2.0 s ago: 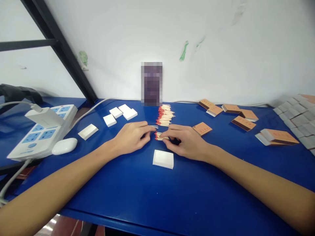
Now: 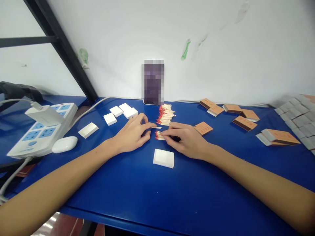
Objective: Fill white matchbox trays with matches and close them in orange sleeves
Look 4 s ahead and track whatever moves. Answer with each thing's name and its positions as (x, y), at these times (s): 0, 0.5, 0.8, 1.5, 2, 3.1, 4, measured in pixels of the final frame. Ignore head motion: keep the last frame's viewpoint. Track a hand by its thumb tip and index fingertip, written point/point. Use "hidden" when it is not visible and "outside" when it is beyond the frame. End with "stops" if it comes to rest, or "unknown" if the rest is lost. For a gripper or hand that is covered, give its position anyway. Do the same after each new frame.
left hand: (150, 132)/(157, 127) (151, 132)/(158, 127) (151, 132)/(158, 129) (149, 129)/(153, 129) (143, 130)/(150, 123) (154, 134)/(156, 127) (160, 138)/(159, 139)
right hand: (166, 137)/(161, 140) (166, 136)/(161, 138) (165, 136)/(161, 138) (164, 134)/(158, 128) (166, 133)/(162, 132) (168, 137)/(164, 133) (167, 137)/(167, 141)

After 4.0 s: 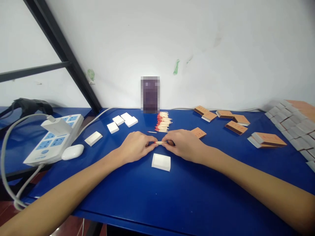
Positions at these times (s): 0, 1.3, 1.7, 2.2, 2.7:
small bunch of red-tipped matches: (160, 143) (160, 160) (159, 163) (159, 166) (158, 166)
single wooden matchstick: (153, 132) (153, 132) (152, 133) (151, 133) (148, 127)
left hand: (158, 144)/(158, 145) (156, 164)/(153, 166) (151, 143)/(154, 143) (149, 140)/(153, 135) (143, 126)/(147, 128)
right hand: (164, 143)/(165, 146) (164, 162)/(176, 171) (165, 162)/(173, 169) (166, 164)/(168, 169) (164, 166)/(168, 168)

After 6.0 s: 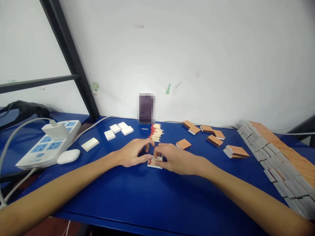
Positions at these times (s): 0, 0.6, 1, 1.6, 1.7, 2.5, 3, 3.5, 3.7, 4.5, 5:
small bunch of red-tipped matches: hidden hidden hidden (154, 141) (155, 141) (154, 148) stops
left hand: (152, 157)/(153, 149) (152, 169)/(149, 160) (152, 169)/(151, 158) (145, 144)/(148, 141) (146, 145)/(149, 141) (146, 148)/(151, 148) (146, 148)/(153, 146) (145, 149)/(154, 148) (146, 148)/(152, 145) (147, 149)/(150, 149) (147, 149)/(153, 146)
right hand: (155, 162)/(158, 163) (157, 161)/(157, 165) (159, 144)/(158, 146) (159, 143)/(158, 145) (160, 143)/(158, 145) (159, 148)/(160, 150) (160, 145)/(155, 145) (159, 144)/(157, 145) (161, 144)/(158, 145) (160, 150)/(159, 151) (160, 149)/(159, 151)

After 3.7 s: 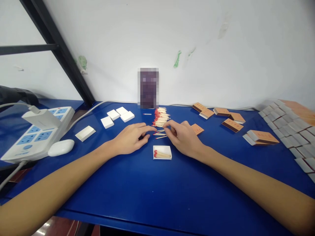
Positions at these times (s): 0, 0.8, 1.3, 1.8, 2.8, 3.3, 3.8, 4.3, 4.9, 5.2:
right hand: (167, 130)/(163, 131) (166, 137)/(164, 138) (165, 136)/(165, 138) (165, 134)/(161, 138) (166, 135)/(161, 137) (168, 132)/(161, 128) (167, 132)/(160, 129) (168, 132)/(163, 132) (166, 125)/(159, 125) (162, 126)/(160, 130)

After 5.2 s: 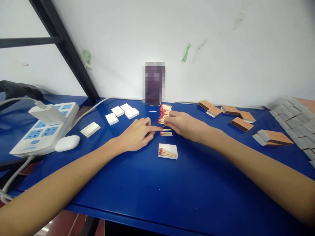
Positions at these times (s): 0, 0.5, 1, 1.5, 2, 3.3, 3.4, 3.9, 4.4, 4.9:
left hand: (154, 133)/(163, 131) (154, 131)/(161, 127) (153, 130)/(158, 126) (154, 132)/(162, 129) stops
right hand: (168, 123)/(165, 127) (163, 122)/(165, 127) (165, 127)/(167, 131) (166, 122)/(170, 129) (166, 126)/(169, 130) (172, 130)/(169, 130) (170, 132)/(168, 130) (168, 135)/(169, 130) (165, 132)/(169, 131) (164, 132)/(169, 131)

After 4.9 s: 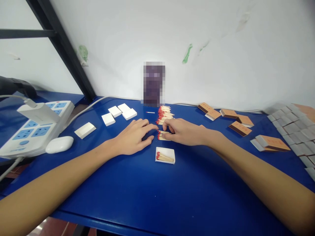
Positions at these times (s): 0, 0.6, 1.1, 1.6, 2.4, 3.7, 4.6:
small bunch of red-tipped matches: (164, 136) (164, 136) (163, 136) (164, 136) (163, 136) (164, 139) (166, 156)
left hand: (154, 137)/(160, 130) (154, 136)/(159, 130) (154, 136)/(159, 129) (154, 136)/(159, 128) (162, 138)/(160, 137) (163, 142)/(156, 141) (161, 165)/(161, 152)
right hand: (162, 135)/(167, 134) (162, 134)/(168, 135) (164, 132)/(168, 134) (164, 129)/(169, 134) (165, 137)/(170, 141) (170, 144)/(180, 146) (173, 157)/(177, 160)

